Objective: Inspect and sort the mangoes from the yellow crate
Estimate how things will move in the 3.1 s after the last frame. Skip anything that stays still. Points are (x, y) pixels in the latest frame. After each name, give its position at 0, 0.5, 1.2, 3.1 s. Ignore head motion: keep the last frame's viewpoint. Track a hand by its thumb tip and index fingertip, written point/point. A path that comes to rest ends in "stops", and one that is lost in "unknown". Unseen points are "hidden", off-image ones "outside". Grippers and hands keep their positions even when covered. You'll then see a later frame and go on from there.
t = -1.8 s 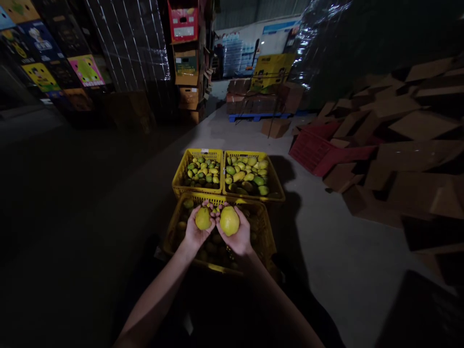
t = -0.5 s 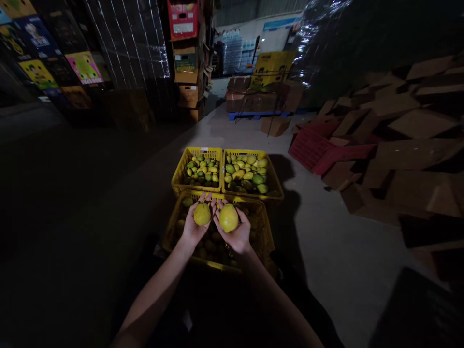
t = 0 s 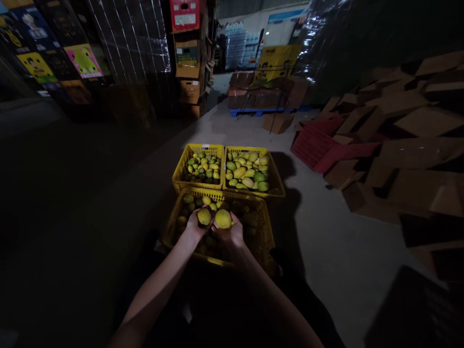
small yellow mango: (204, 217) (207, 220) (202, 229) (201, 209)
bright yellow mango: (223, 219) (230, 222) (229, 229) (226, 213)
left hand: (204, 210)/(206, 201) (208, 206)/(217, 195) (204, 216)/(216, 204) (195, 198)/(202, 193)

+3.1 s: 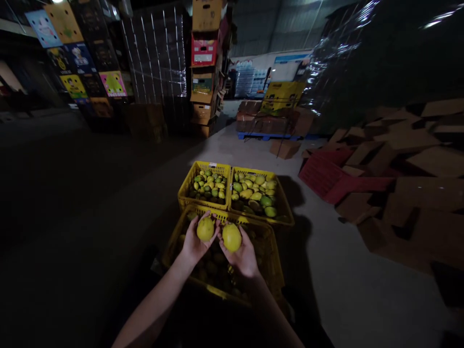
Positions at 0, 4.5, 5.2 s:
bright yellow mango: (231, 237) (283, 238) (250, 242)
left hand: (201, 217)/(208, 213) (208, 259)/(206, 254) (216, 243)/(215, 224)
right hand: (235, 226)/(229, 224) (289, 238)/(284, 243) (249, 251)/(251, 228)

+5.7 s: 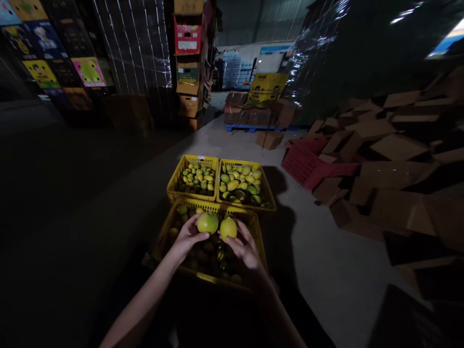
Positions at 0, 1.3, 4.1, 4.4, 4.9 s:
green mango: (208, 223) outside (190, 282) (175, 291) (177, 306)
yellow mango: hidden hidden (212, 285) (204, 288) (180, 280)
left hand: (209, 235)/(207, 214) outside/(147, 331) (185, 261)/(195, 265) (174, 276)/(178, 274) (176, 278)/(180, 280)
right hand: (225, 236)/(230, 220) outside (220, 277)/(212, 270) (211, 280)/(207, 273) (163, 333)/(177, 287)

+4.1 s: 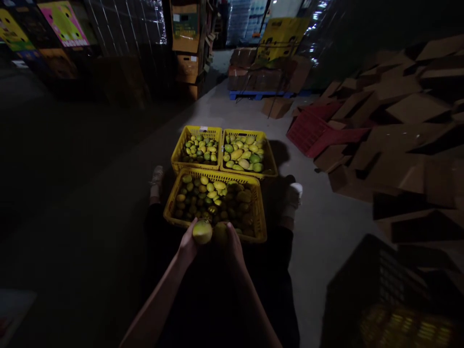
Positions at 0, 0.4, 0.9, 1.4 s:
green mango: (202, 232) (190, 239) (192, 248) (215, 241)
yellow mango: (221, 234) (215, 236) (194, 231) (193, 237)
left hand: (197, 217)/(205, 220) (188, 229)/(191, 227) (190, 230)/(193, 231) (186, 225)/(194, 225)
right hand: (228, 227)/(220, 224) (220, 229)/(216, 226) (184, 265)/(192, 236) (208, 250)/(216, 230)

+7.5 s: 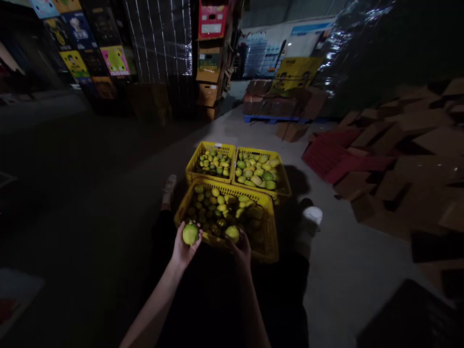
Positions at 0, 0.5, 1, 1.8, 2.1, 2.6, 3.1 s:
light green mango with dark patch: (190, 234) (197, 230) (204, 235) (203, 232) (199, 239) (201, 236) (196, 234)
yellow-green mango: (232, 234) (212, 242) (223, 238) (220, 238) (217, 244) (221, 239) (224, 241)
left hand: (186, 222)/(193, 223) (192, 225)/(198, 219) (203, 240)/(201, 225) (197, 231)/(202, 223) (200, 234)/(202, 229) (192, 229)/(201, 231) (196, 232)/(200, 228)
right hand: (228, 236)/(234, 228) (205, 247)/(211, 231) (227, 238)/(224, 231) (222, 235)/(218, 227) (219, 240)/(215, 236) (230, 237)/(223, 230) (229, 236)/(221, 233)

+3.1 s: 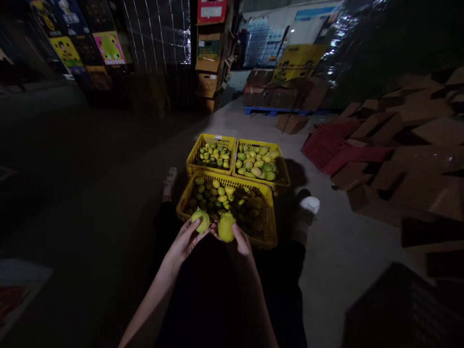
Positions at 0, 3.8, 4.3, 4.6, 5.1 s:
right hand: (232, 222)/(224, 219) (315, 275)/(302, 276) unknown

